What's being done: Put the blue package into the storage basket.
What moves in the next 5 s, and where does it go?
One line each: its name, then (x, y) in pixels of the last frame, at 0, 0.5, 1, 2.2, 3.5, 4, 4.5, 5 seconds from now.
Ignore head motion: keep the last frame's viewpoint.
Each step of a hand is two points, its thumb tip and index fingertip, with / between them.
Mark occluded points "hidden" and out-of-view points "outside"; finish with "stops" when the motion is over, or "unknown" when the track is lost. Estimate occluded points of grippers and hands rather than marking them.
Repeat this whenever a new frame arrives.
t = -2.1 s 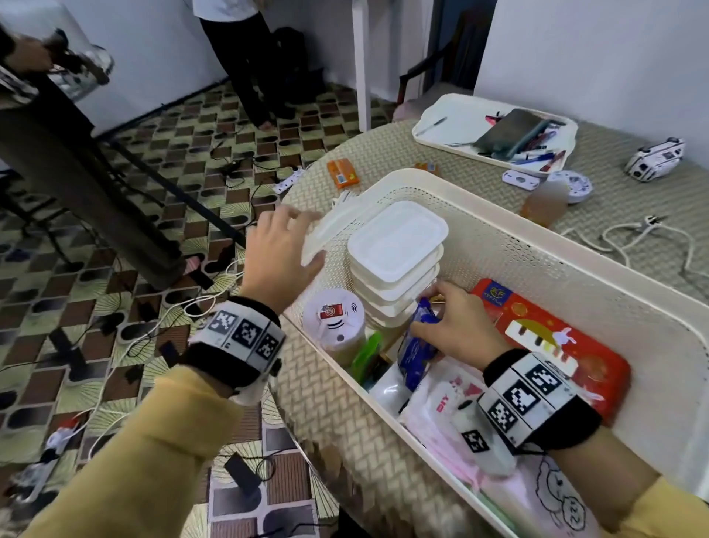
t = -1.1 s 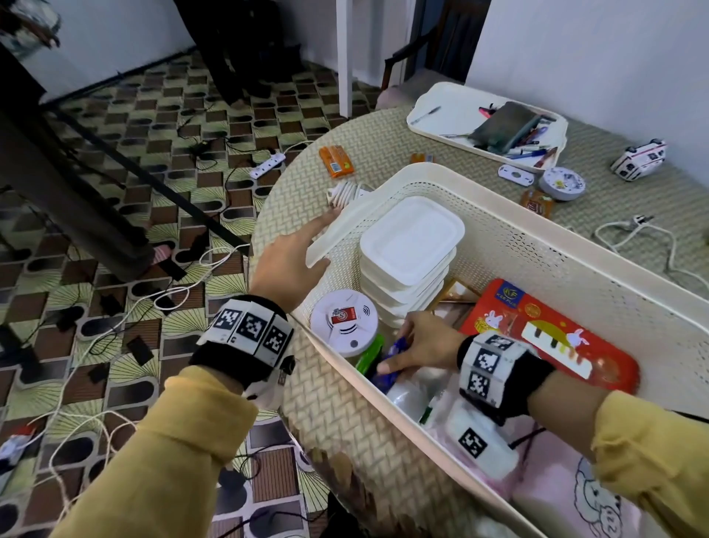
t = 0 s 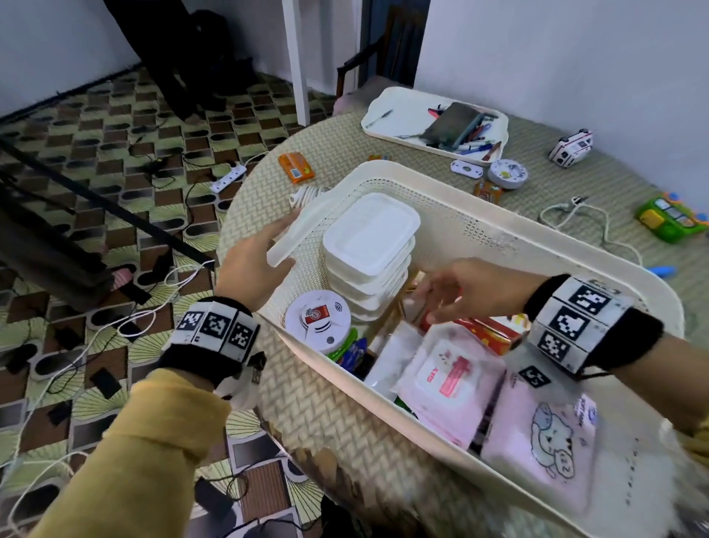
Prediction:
small pink wipes pack: (449, 379) (458, 392) (386, 354) (397, 361) hidden hidden hidden hidden
pink cartoon tissue pack: (543, 435) (543, 435) (543, 435) (547, 437) (383, 363) (397, 372) (391, 369) (412, 359)
right hand: (429, 322)/(415, 300) (461, 372)/(441, 346) (395, 314)/(387, 317) (516, 425)/(472, 404) (372, 395)/(354, 317) (380, 398)/(365, 329) (399, 405)/(375, 337) (418, 305)/(409, 276)

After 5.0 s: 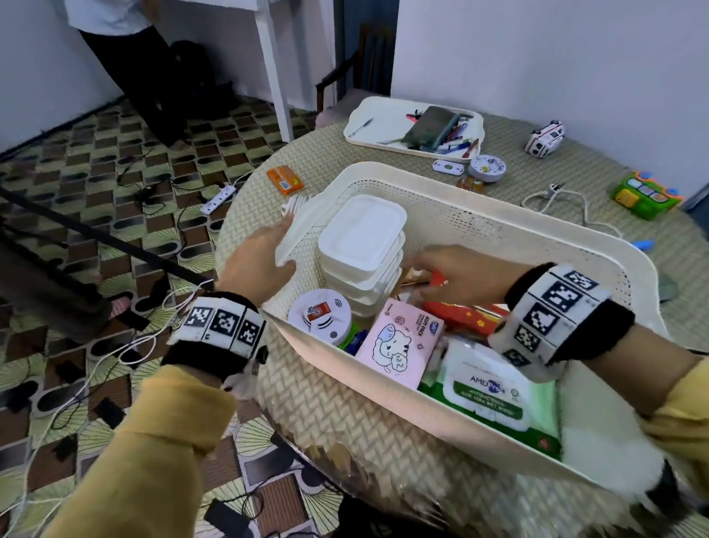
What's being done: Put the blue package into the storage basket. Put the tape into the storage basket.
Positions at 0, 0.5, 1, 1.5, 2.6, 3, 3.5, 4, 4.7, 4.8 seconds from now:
black sunglasses: hidden (653, 458) (653, 458) (653, 458) (655, 392) (676, 341) (678, 334) outside (535, 437) (476, 400)
black tape roll: hidden (640, 291) (640, 291) (640, 291) (640, 291) (643, 290) (642, 272) outside (558, 280) (515, 277)
left hand: (293, 260)/(290, 214) (555, 233)/(550, 206) outside outside (674, 406)/(643, 367) (685, 322)/(662, 298) (687, 308)/(660, 286) outside (538, 417)/(507, 459) (468, 380)/(427, 406)
right hand: (412, 291)/(402, 265) (668, 249)/(647, 229) outside outside outside (663, 300)/(661, 271) (648, 291)/(647, 248) outside (551, 303)/(549, 223) (497, 305)/(493, 233)

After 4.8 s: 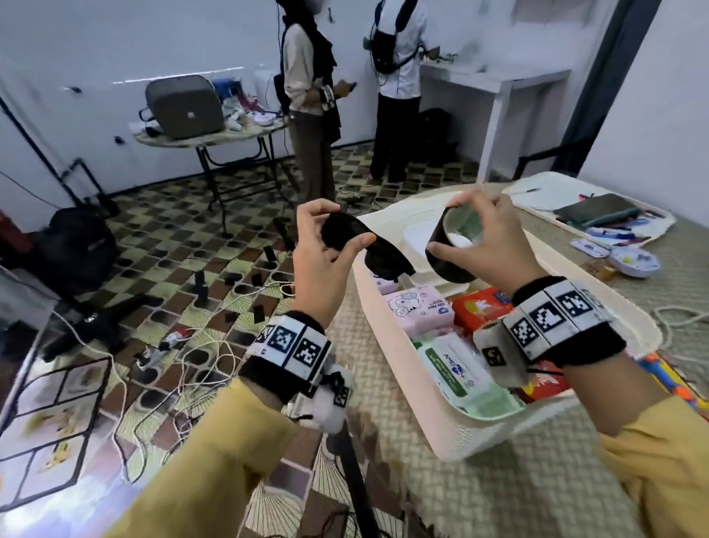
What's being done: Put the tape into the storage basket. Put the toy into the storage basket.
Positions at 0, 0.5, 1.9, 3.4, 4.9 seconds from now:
black sunglasses: (368, 245) (381, 234) (407, 264) (394, 260) hidden
black tape roll: (456, 243) (482, 281) (502, 306) stops
left hand: (368, 234)/(336, 210) (385, 227)/(365, 209) (411, 265)/(415, 258) (414, 235)/(421, 235) outside
right hand: (430, 245)/(449, 208) (461, 285)/(476, 256) (505, 242)/(512, 225) (520, 242)/(522, 225) outside

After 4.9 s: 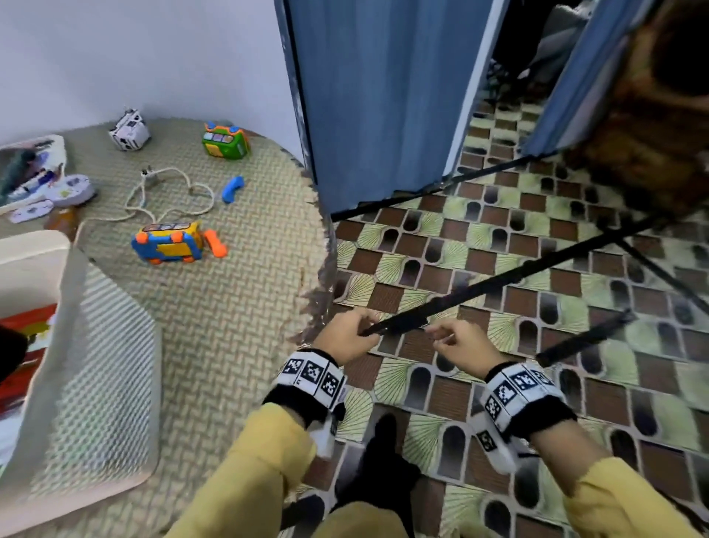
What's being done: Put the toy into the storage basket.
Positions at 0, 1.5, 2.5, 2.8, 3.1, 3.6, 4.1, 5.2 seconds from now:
yellow toy phone bus: (168, 243) (168, 243) (168, 243) (168, 243) (172, 242) (174, 232) (161, 210) (149, 193)
orange toy handset: (215, 243) (215, 243) (220, 247) (226, 239) (208, 215) (170, 203) (143, 191) (130, 163)
left hand: (376, 336)/(377, 323) (327, 191)/(320, 192) (242, 248)/(230, 257) (228, 241)/(206, 251) (208, 215)/(173, 234) (193, 201)/(172, 220) (181, 170)/(152, 188) (169, 151)/(134, 152)
right hand: (435, 341)/(425, 332) (354, 179)/(346, 183) (228, 233)/(208, 242) (229, 231)/(215, 233) (215, 210)/(205, 208) (174, 196)/(166, 195) (137, 176)/(136, 177) (125, 141)/(110, 147)

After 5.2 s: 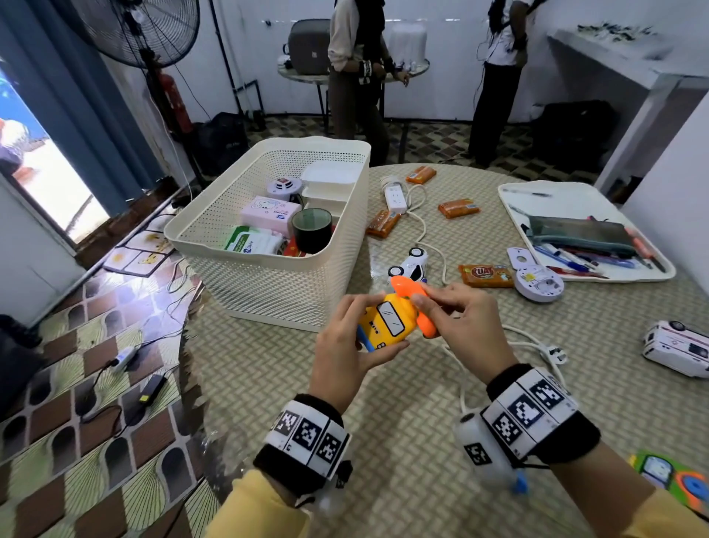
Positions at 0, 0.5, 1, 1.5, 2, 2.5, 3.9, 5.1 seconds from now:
yellow toy phone bus: (387, 322) (382, 389) (396, 379) (401, 377) (405, 383) stops
orange toy handset: (414, 304) (389, 377) (386, 376) (390, 379) (400, 384) stops
green toy phone bus: (670, 479) (670, 479) (670, 479) (670, 479) (670, 479) (670, 479) (529, 364) (461, 335)
blue toy handset: (520, 484) (520, 484) (520, 484) (520, 484) (496, 468) outside (574, 358) (486, 318)
left hand: (409, 343)/(387, 301) (400, 414)/(377, 381) (397, 413)/(375, 386) (399, 406)/(379, 361) (454, 428)/(463, 406) (605, 514)/(598, 479) (552, 389)/(537, 337) (466, 357)/(454, 304)
right hand: (416, 295)/(417, 283) (385, 375)/(386, 357) (383, 385)/(386, 364) (474, 393)/(466, 387) (495, 479)/(500, 458) outside (586, 355)/(581, 345) (482, 360)/(494, 292)

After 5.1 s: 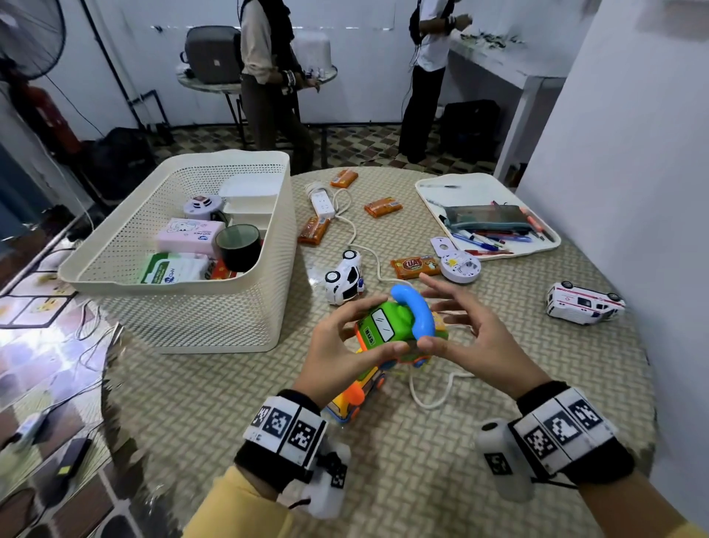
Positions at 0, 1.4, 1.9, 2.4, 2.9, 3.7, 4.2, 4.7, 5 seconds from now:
yellow toy phone bus: (357, 394) (357, 374) (318, 342) (206, 402) (17, 364) (31, 196) (146, 212) (156, 210) (162, 211)
orange toy handset: (353, 394) (340, 380) (290, 348) (156, 407) outside outside (120, 207) (133, 200) (141, 203)
green toy phone bus: (397, 328) (431, 400) (399, 402) (286, 497) (129, 462) (100, 245) (203, 246) (217, 276) (211, 276)
blue toy handset: (414, 310) (421, 369) (390, 370) (258, 477) (60, 440) (27, 198) (168, 219) (188, 253) (187, 242)
left hand: (404, 348)/(387, 301) (358, 405)/(349, 364) (314, 380)/(304, 329) (186, 449)/(192, 375) (4, 419)/(3, 327) (24, 226)/(19, 171) (141, 237)/(137, 194) (146, 232)/(156, 192) (148, 231)/(163, 195)
right hand: (417, 348)/(419, 284) (411, 403)/(438, 353) (377, 400)/(418, 355) (253, 490)/(326, 448) (91, 459)/(166, 411) (57, 227)/(116, 204) (178, 251)/(216, 212) (203, 281)/(233, 246) (190, 255)/(249, 242)

